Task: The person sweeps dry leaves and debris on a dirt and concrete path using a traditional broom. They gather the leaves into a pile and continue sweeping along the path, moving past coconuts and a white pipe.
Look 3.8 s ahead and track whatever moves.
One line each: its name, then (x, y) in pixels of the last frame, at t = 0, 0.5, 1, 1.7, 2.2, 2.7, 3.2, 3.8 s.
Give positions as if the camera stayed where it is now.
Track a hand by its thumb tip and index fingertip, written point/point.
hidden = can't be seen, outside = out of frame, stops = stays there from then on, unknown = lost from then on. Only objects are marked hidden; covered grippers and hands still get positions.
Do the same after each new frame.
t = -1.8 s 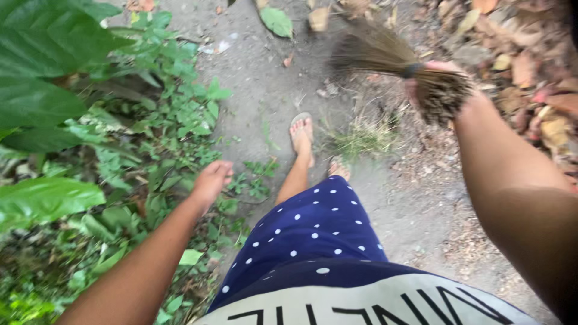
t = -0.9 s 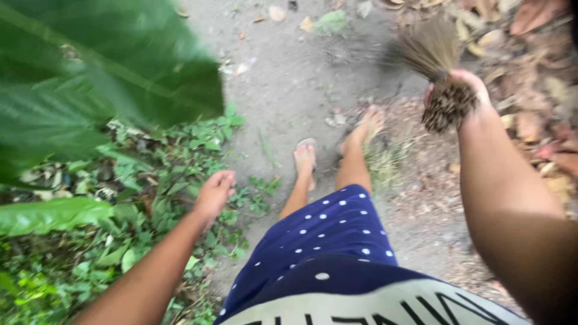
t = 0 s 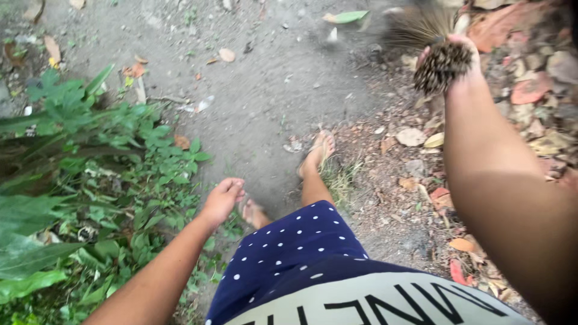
stick broom with black band: (435, 45) (356, 110) (492, 139) outside (460, 136) (510, 105) (479, 109) (480, 73)
left hand: (240, 181)/(245, 181) (271, 141)/(275, 142) (271, 141)/(273, 144) (291, 128)/(292, 131) (466, 28)/(457, 65) (531, 63)/(511, 91) (455, 68)/(437, 75) (496, 33)/(478, 58)
right hand: (415, 42)/(414, 46) (369, 112)/(359, 124) (435, 151)/(431, 151) (577, 205)/(560, 203) (463, 285)/(464, 258) (553, 111)/(522, 134) (491, 95)/(458, 99) (543, 86)/(520, 90)

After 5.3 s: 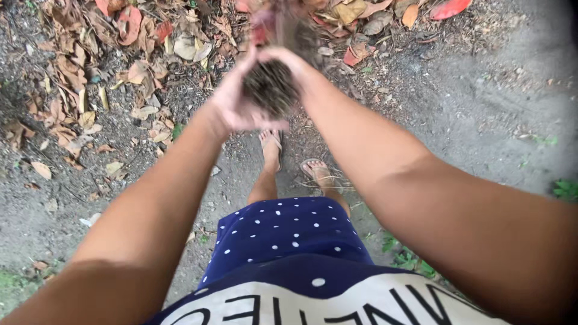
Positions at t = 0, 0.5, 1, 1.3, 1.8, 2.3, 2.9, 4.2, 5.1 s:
stick broom with black band: (273, 72) (299, 111) (223, 12) (261, 44) (354, 65) (374, 38) outside outside (495, 47)
pile of dry red and brown leaves: (208, 27) outside (128, 9) (156, 12) (179, 4) outside outside outside outside
left hand: (251, 50)/(281, 82) (325, 154)/(339, 172) outside/(245, 14) (260, 66)/(277, 92) (276, 66)/(288, 90) (409, 68)/(405, 89) outside outside/(505, 8) (465, 40)/(424, 59)
right hand: (268, 59)/(260, 64) (310, 139)/(300, 146) (231, 4)/(219, 16) (267, 54)/(259, 62) (367, 42)/(345, 42) (386, 59)/(372, 69) outside outside/(436, 9) (499, 66)/(474, 75)

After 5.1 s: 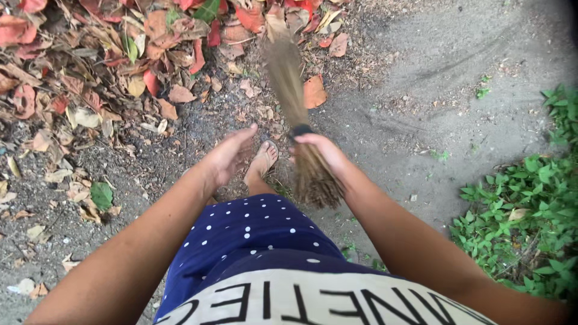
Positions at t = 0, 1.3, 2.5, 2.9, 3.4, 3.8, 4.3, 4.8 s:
stick broom with black band: (298, 122) outside outside outside outside (279, 30) outside outside
pile of dry red and brown leaves: (126, 63) outside outside outside outside outside outside outside
left hand: (254, 129)/(248, 133) outside outside (340, 17)/(348, 30) outside (287, 47)/(293, 65) outside outside
right hand: (299, 139)/(293, 143) outside outside (316, 6)/(310, 25) outside (270, 45)/(263, 64) outside (276, 4)/outside

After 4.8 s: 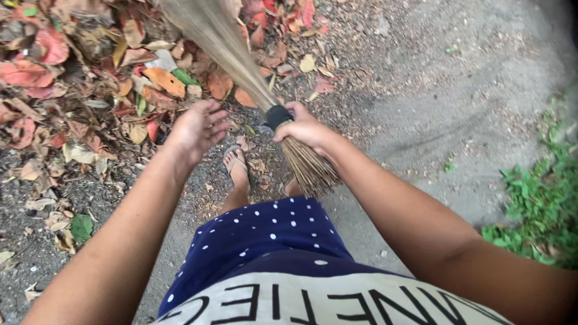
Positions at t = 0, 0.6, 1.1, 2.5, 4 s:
stick broom with black band: (260, 96) (270, 65) (361, 39) (279, 3) outside
pile of dry red and brown leaves: (117, 77) (117, 76) outside outside (178, 50)
left hand: (213, 104)/(222, 107) (214, 84)/(226, 92) (308, 54)/(312, 78) (333, 39)/(325, 45) (254, 124)/(262, 120)
right hand: (278, 136)/(281, 111) (260, 49)/(252, 58) (360, 59)/(351, 59) (300, 36)/(283, 22) outside/(253, 3)

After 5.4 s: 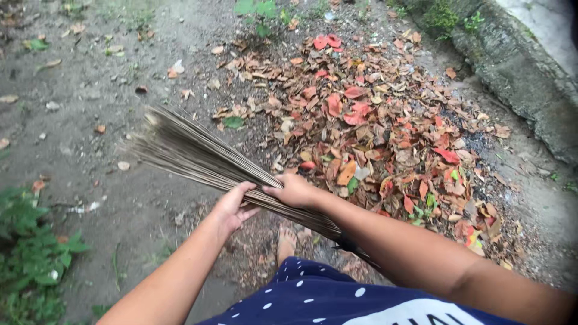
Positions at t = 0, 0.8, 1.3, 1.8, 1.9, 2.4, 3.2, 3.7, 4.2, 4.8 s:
stick broom with black band: (253, 185) (224, 84) (247, 50) outside outside outside outside outside outside outside
left hand: (250, 184)/(254, 187) (227, 78)/(233, 85) (228, 2)/(229, 11) outside outside outside outside outside outside outside
right hand: (264, 191)/(268, 187) (246, 85)/(256, 94) (252, 49)/(253, 60) outside outside outside outside outside outside outside

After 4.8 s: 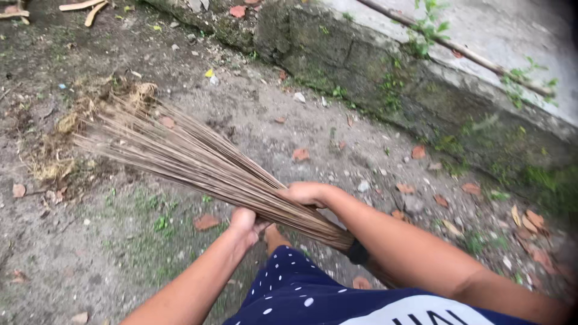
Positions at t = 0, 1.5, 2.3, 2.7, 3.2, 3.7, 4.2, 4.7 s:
stick broom with black band: (257, 197) outside outside outside outside outside outside outside
left hand: (258, 194)/(268, 195) outside outside outside outside outside outside outside
right hand: (276, 191)/(282, 204) outside outside outside outside outside outside outside

